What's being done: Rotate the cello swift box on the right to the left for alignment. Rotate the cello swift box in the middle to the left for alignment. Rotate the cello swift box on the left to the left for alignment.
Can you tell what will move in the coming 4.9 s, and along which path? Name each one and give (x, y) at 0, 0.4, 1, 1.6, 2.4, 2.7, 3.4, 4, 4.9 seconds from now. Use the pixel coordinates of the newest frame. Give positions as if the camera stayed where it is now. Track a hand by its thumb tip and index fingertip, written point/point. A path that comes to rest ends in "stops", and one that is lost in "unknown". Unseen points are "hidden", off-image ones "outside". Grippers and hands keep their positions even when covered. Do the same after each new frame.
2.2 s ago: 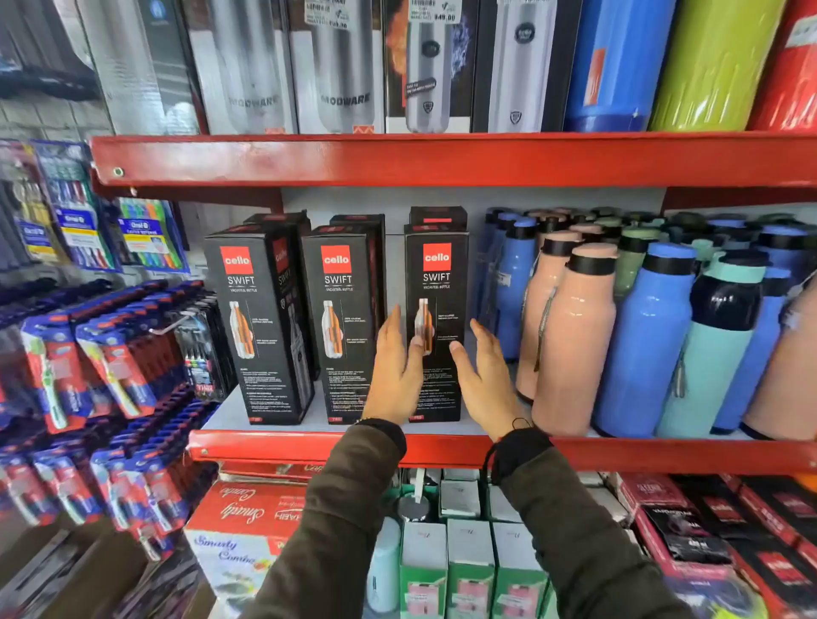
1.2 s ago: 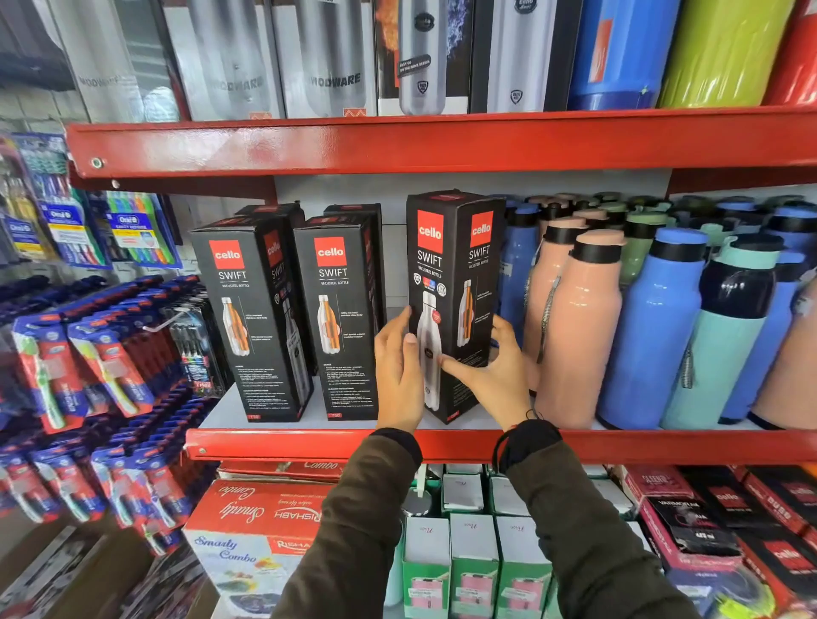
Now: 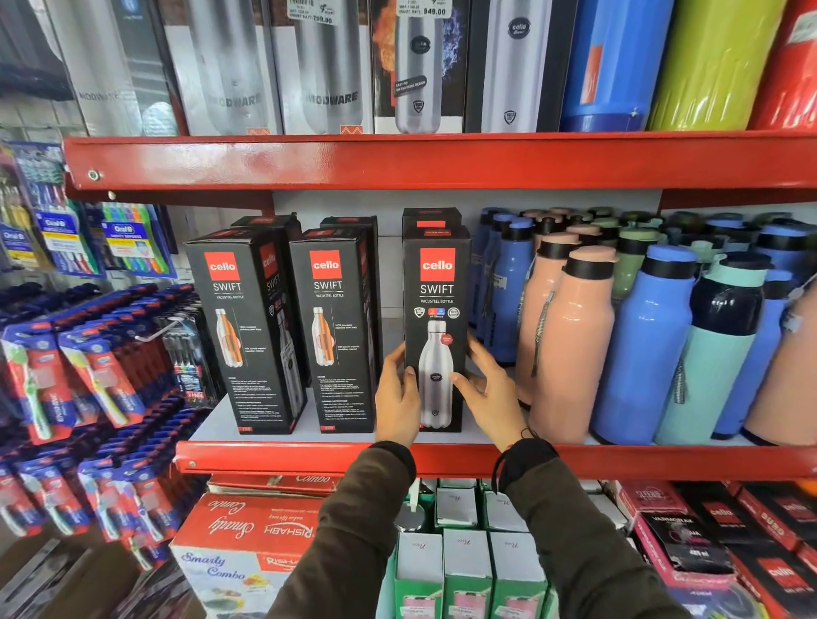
black Cello Swift bottle box: (337, 333) (337, 333) (337, 333) (337, 333) (350, 320) (351, 326) (340, 325) stops
left hand: (408, 374)/(409, 346) (405, 373)/(404, 345) (403, 374)/(397, 349) (322, 351)/(298, 331) (289, 355)/(316, 349) (309, 353)/(311, 336) (314, 366)/(317, 347) (309, 374)/(304, 348) (192, 369)/(223, 354)
right hand: (454, 376)/(466, 334) (454, 376)/(465, 337) (459, 375)/(471, 350) (370, 365)/(378, 340) (324, 373)/(374, 339) (326, 374)/(373, 337) (362, 370)/(372, 335) (365, 374)/(365, 346) (256, 385)/(275, 354)

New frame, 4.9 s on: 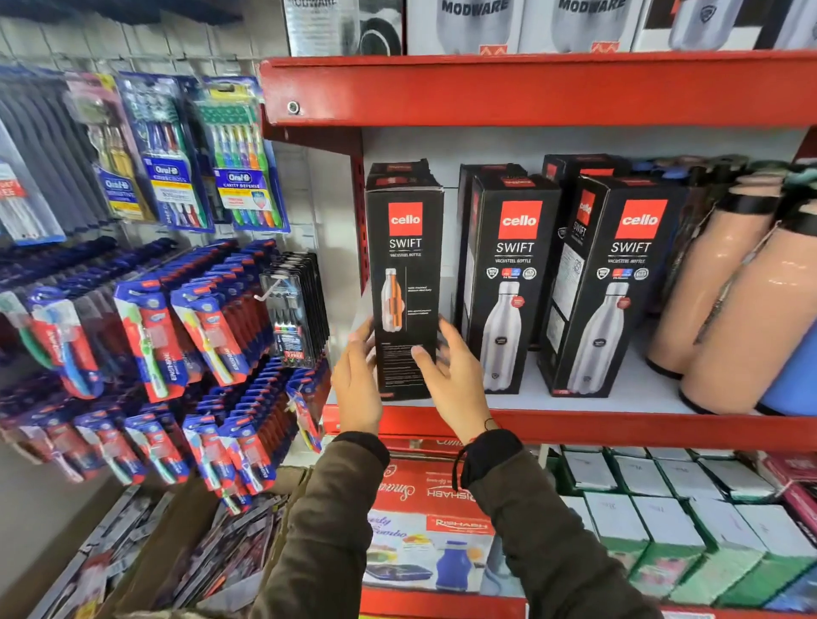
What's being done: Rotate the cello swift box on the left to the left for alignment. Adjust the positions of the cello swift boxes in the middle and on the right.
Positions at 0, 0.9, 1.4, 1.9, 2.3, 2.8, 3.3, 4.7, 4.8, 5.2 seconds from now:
black Cello Swift bottle box: (406, 294) (386, 289) (392, 290) (398, 297) stops
left hand: (354, 334)/(374, 317) (355, 323)/(358, 311) (366, 329)/(369, 310) (370, 340)/(375, 324) (367, 347)/(374, 334) (376, 372)/(371, 350) (477, 340)/(459, 318) (472, 371)/(459, 352) (476, 378)/(460, 355) (580, 362)/(574, 330)
right hand: (416, 351)/(428, 318) (398, 341)/(432, 289) (417, 339)/(428, 300) (424, 345)/(430, 315) (425, 353)/(430, 322) (494, 350)/(493, 331) (522, 343)/(527, 328) (538, 369)/(534, 355) (558, 371)/(559, 350) (618, 353)/(632, 334)

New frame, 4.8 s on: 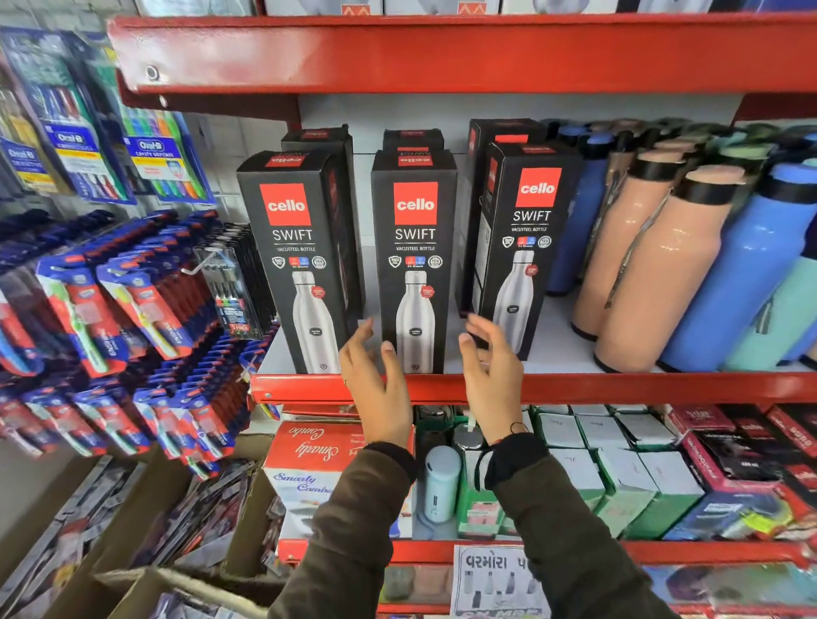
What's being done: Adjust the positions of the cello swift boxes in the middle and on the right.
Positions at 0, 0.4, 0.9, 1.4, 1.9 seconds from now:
black Cello Swift bottle box: (521, 255) (521, 255) (512, 258) (514, 270) (517, 272)
left hand: (385, 345)/(372, 324) (476, 328)/(473, 297) (482, 311)/(476, 301) (479, 329)/(473, 316) (483, 332)/(472, 319)
right hand: (465, 337)/(469, 317) (527, 318)/(545, 300) (531, 316)/(530, 300) (533, 333)/(532, 317) (538, 337)/(537, 319)

